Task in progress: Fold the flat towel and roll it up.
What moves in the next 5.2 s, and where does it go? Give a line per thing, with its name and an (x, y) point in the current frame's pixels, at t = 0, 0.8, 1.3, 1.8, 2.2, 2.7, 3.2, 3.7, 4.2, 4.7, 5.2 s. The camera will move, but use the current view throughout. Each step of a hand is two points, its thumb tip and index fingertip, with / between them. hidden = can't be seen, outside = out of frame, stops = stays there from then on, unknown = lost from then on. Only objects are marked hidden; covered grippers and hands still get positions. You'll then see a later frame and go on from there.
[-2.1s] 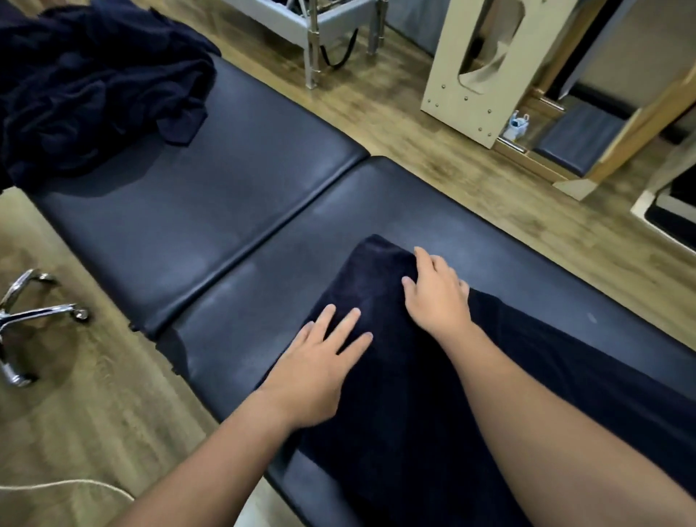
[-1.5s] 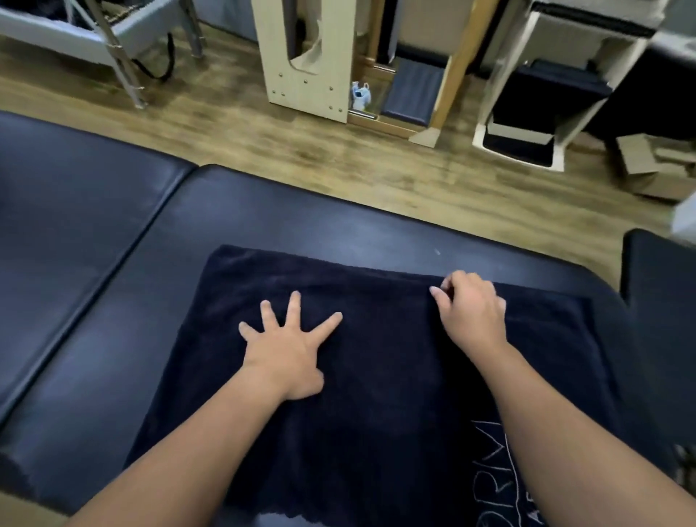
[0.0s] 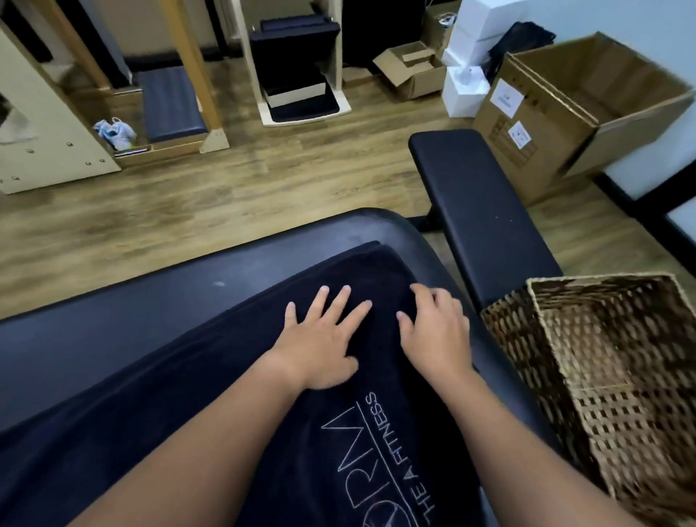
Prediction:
dark blue towel with white logo: (315, 418) (367, 432) (185, 513) outside outside outside outside outside outside (31, 465) outside
left hand: (352, 356)/(366, 300) (367, 291)/(379, 291) (152, 376)/(170, 369) outside outside outside outside outside outside outside outside
right hand: (400, 315)/(414, 288) (452, 421)/(438, 379) outside/(201, 515) outside outside outside outside outside (104, 421)/(100, 409) (130, 332)/(145, 330) (94, 418)/(113, 379)

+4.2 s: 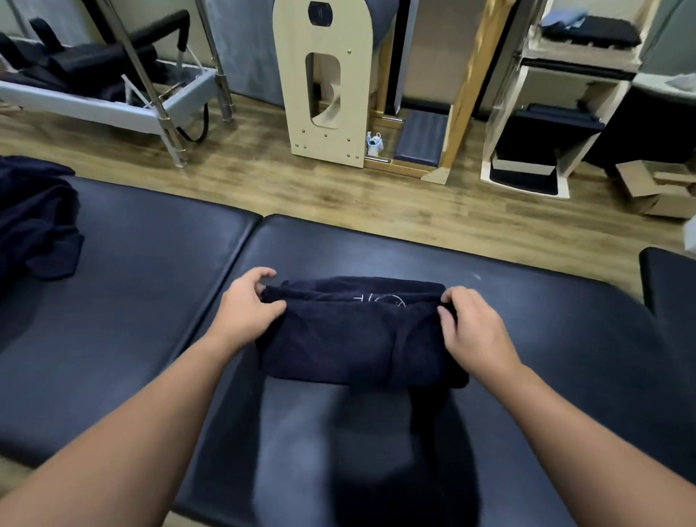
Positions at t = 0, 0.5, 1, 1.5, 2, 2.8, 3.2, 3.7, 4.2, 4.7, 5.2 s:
dark blue towel with white logo: (359, 335) (352, 280) (349, 285) (352, 302) (350, 300) (338, 291) (343, 303) (317, 296) (316, 277) (400, 280) (635, 279)
left hand: (282, 307)/(279, 280) (301, 266)/(287, 273) (291, 316)/(284, 304) (297, 342)/(288, 349) (260, 344)/(256, 344) (268, 339)/(265, 343) (279, 346)/(270, 358) (211, 324)/(209, 314) (297, 305)/(294, 278) (341, 300)/(327, 275) (516, 284)/(488, 261)
right hand: (443, 313)/(445, 305) (429, 275)/(441, 279) (412, 309)/(419, 295) (411, 307)/(419, 293) (412, 306)/(421, 288) (415, 317)/(422, 322) (413, 381)/(415, 324) (437, 351)/(429, 329) (398, 303)/(395, 280) (445, 307)/(456, 284) (590, 335)/(627, 309)

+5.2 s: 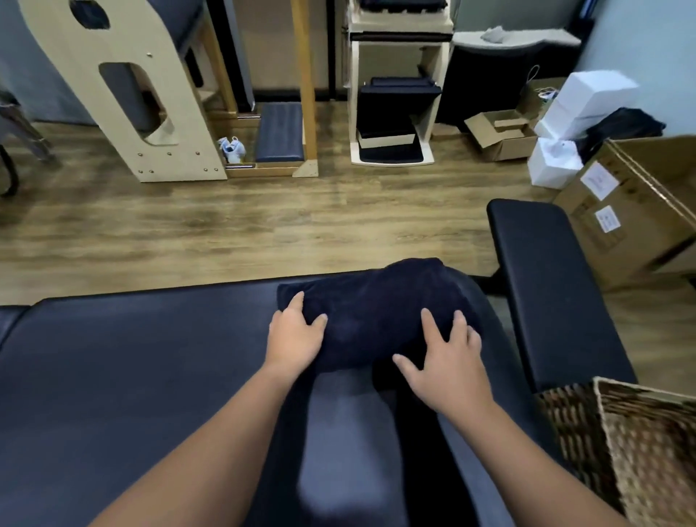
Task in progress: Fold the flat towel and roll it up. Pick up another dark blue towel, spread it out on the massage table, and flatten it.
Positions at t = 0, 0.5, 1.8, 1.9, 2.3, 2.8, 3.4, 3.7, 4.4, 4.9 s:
dark blue towel with white logo: (375, 315) (401, 298) (327, 329) stops
left hand: (323, 314)/(298, 291) (352, 331)/(331, 290) outside outside outside outside unknown
right hand: (400, 350)/(431, 308) (426, 336)/(460, 293) outside outside outside outside outside outside outside outside

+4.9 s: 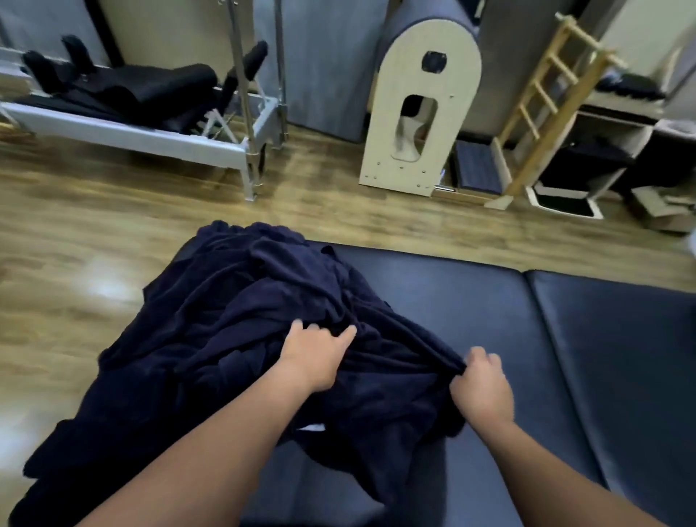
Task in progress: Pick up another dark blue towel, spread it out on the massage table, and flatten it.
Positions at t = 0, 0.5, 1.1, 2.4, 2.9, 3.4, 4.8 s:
dark blue towel with white logo: (375, 375) (366, 383) (493, 390) (506, 410) (491, 406) (441, 389) (353, 349)
left hand: (331, 359)/(351, 315) (357, 342)/(353, 334) (504, 360)/(494, 344) (443, 406)/(440, 397) (408, 398)/(377, 405) (343, 429)/(336, 418) (289, 427)/(279, 412)
right hand: (469, 377)/(469, 372) (436, 413)/(431, 370) (605, 407)/(599, 368) (516, 346)/(505, 338) (452, 371)/(437, 367) (415, 293)/(412, 291) (369, 364)/(361, 353)

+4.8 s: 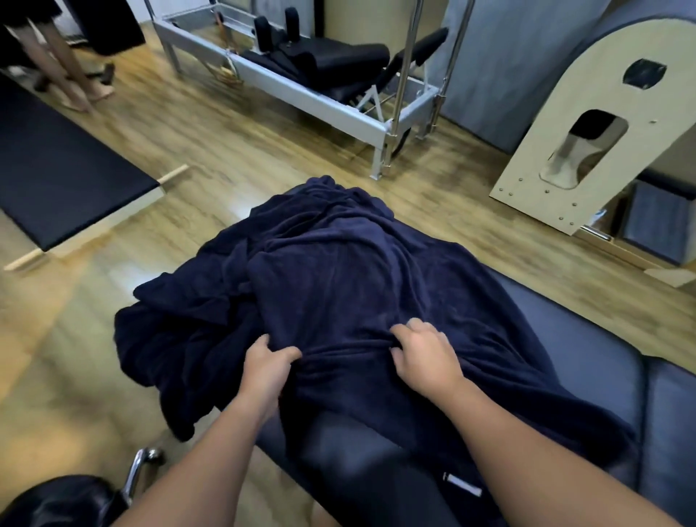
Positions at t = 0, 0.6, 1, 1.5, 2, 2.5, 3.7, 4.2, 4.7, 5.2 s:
dark blue towel with white logo: (391, 331) (388, 356) (393, 340) (427, 322) (513, 394) (543, 430) outside outside (598, 467) (601, 511)
left hand: (299, 357)/(298, 341) (313, 367)/(302, 361) (450, 356)/(452, 356) (531, 405)/(573, 395) (679, 389)/(675, 377) (632, 471)/(610, 455) outside outside outside outside
right hand: (395, 348)/(393, 336) (451, 357)/(447, 350) (558, 425)/(565, 431) (555, 502)/(554, 505) outside outside outside outside outside outside

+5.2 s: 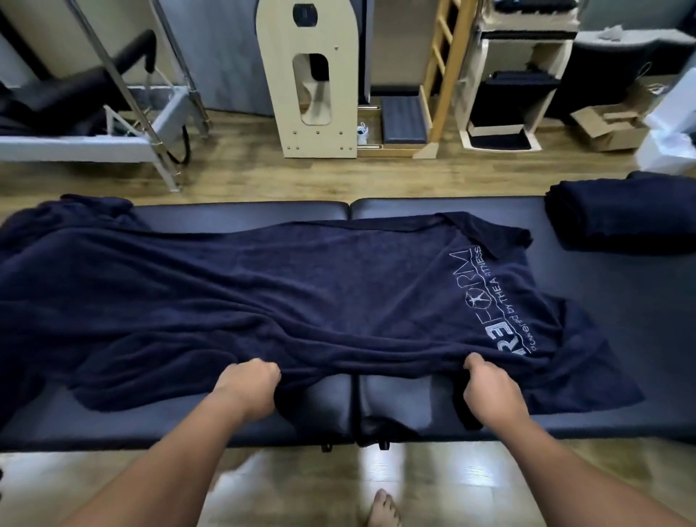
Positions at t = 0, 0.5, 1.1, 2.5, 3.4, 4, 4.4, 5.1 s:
dark blue towel with white logo: (299, 304) (271, 344) (318, 316) (407, 263) (414, 270) (434, 277) (436, 288) (393, 290)
left hand: (263, 391)/(271, 384) (216, 461)/(216, 466) (306, 336)/(311, 334) (391, 193)/(388, 195) (470, 301)/(487, 244) (501, 339)/(518, 288) (489, 366)/(491, 337) (454, 376)/(448, 364)
right hand: (481, 383)/(468, 367) (475, 478)/(472, 476) (415, 351)/(420, 336) (505, 215)/(507, 209) (571, 313)/(569, 316) (612, 395)/(616, 387) (631, 436)/(648, 426) (542, 401)/(545, 387)

